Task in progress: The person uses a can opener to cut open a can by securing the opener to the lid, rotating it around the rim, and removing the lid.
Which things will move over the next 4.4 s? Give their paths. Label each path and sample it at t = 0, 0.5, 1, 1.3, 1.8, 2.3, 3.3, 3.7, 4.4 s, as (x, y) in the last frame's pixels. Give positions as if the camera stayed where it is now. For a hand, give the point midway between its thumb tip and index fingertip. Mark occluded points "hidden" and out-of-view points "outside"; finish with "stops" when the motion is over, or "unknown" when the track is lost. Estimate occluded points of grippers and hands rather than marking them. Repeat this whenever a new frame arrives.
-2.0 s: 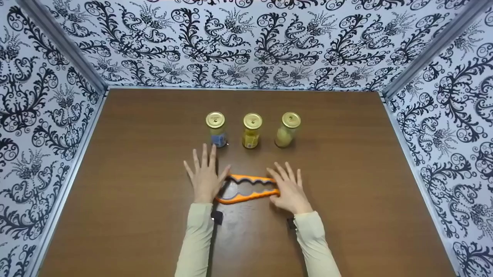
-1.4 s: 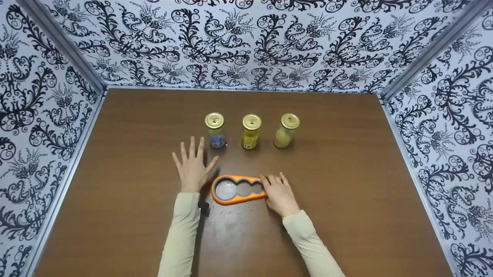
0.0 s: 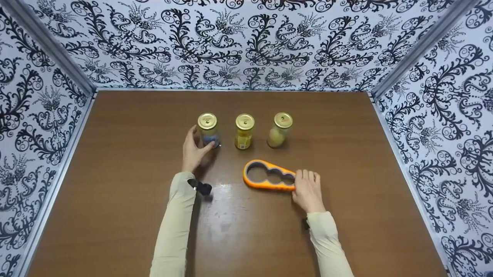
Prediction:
orange jar opener: (273, 176) (284, 169) (288, 166) (293, 164) (292, 161) (286, 156) (258, 149) (248, 153) (245, 154)
glass jar with blue label: (210, 135) (209, 135) (211, 135) (211, 138) (210, 146) (216, 155) (238, 160) (244, 167) (246, 170)
gold metal lid: (206, 121) (207, 120) (208, 121) (208, 125) (207, 132) (215, 139) (239, 148) (246, 153) (248, 154)
left hand: (206, 136) (212, 129) (215, 129) (217, 132) (215, 141) (222, 147) (243, 160) (249, 162) (251, 166)
right hand: (299, 183) (307, 180) (312, 178) (316, 177) (316, 174) (311, 170) (287, 159) (278, 160) (273, 161)

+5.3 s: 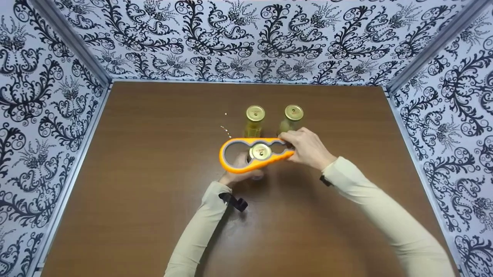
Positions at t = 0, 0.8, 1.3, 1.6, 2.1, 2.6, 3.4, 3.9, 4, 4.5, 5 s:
orange jar opener: (257, 153) (265, 159) (280, 139) (289, 144) (288, 157) (285, 163) (284, 162) (280, 165) (280, 166) (280, 167) (279, 163)
glass jar with blue label: hidden hidden (256, 169) (249, 165) (238, 155) (230, 142) (221, 124) stops
gold metal lid: (260, 152) (268, 155) (283, 140) (291, 145) (290, 157) (287, 164) (286, 163) (283, 166) (282, 166) (282, 168) (281, 163)
right hand: (283, 152) (283, 146) (302, 144) (310, 154) (311, 169) (309, 173) (306, 173) (302, 174) stops

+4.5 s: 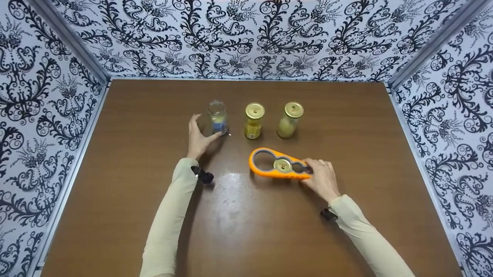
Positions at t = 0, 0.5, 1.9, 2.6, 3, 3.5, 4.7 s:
orange jar opener: (280, 165) (279, 160) (267, 156) (263, 154) (263, 154) (270, 152) (293, 150)
gold metal lid: (283, 165) (281, 160) (269, 156) (265, 155) (262, 156) (257, 158) (236, 160)
left hand: (212, 126) (212, 143) (257, 154) (260, 152) (259, 152) (256, 154) (240, 159)
right hand: (302, 172) (301, 169) (289, 164) (284, 163) (286, 163) (291, 164) (311, 166)

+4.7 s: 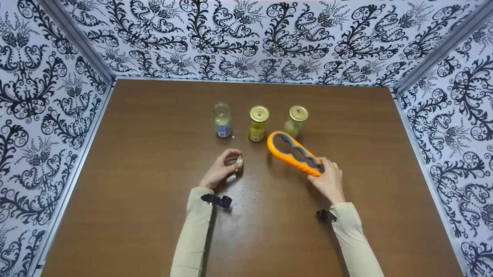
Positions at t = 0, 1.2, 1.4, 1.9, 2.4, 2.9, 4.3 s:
orange jar opener: (297, 154) (306, 159) stops
gold metal lid: (239, 162) (227, 147) (228, 147) (228, 149) (228, 149) hidden (223, 149)
left hand: (243, 162) (232, 150) (232, 151) (232, 152) (232, 152) (237, 150) (262, 131)
right hand: (314, 170) (326, 176) stops

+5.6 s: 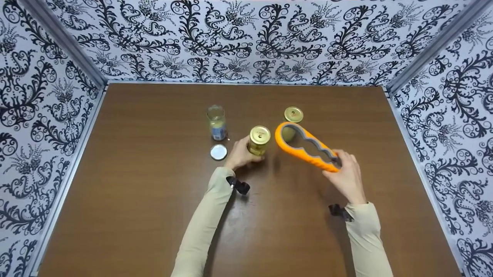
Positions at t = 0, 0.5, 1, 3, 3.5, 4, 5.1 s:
orange jar opener: (308, 147) (293, 143) (272, 150) (269, 167) (270, 168) (280, 150) (296, 157)
glass jar with yellow label: (257, 148) (261, 157) (267, 165) hidden hidden hidden (249, 149)
gold metal lid: (260, 135) (265, 144) (272, 151) (272, 165) (272, 166) (282, 150) (298, 158)
left hand: (263, 152) (267, 161) (273, 166) unknown
right hand: (329, 165) (317, 158) (300, 159) (298, 161) (298, 160) (308, 158) (324, 173)

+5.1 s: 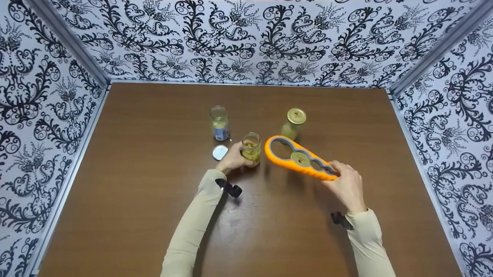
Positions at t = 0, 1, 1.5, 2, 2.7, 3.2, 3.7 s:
glass jar with yellow label: (251, 150) (257, 129) (255, 125) stops
left hand: (258, 158) (261, 140) (259, 133) (257, 128) (253, 134) (249, 143) (249, 156)
right hand: (327, 175) (325, 180) (326, 181) (326, 184) (324, 185) (323, 185) (320, 182)

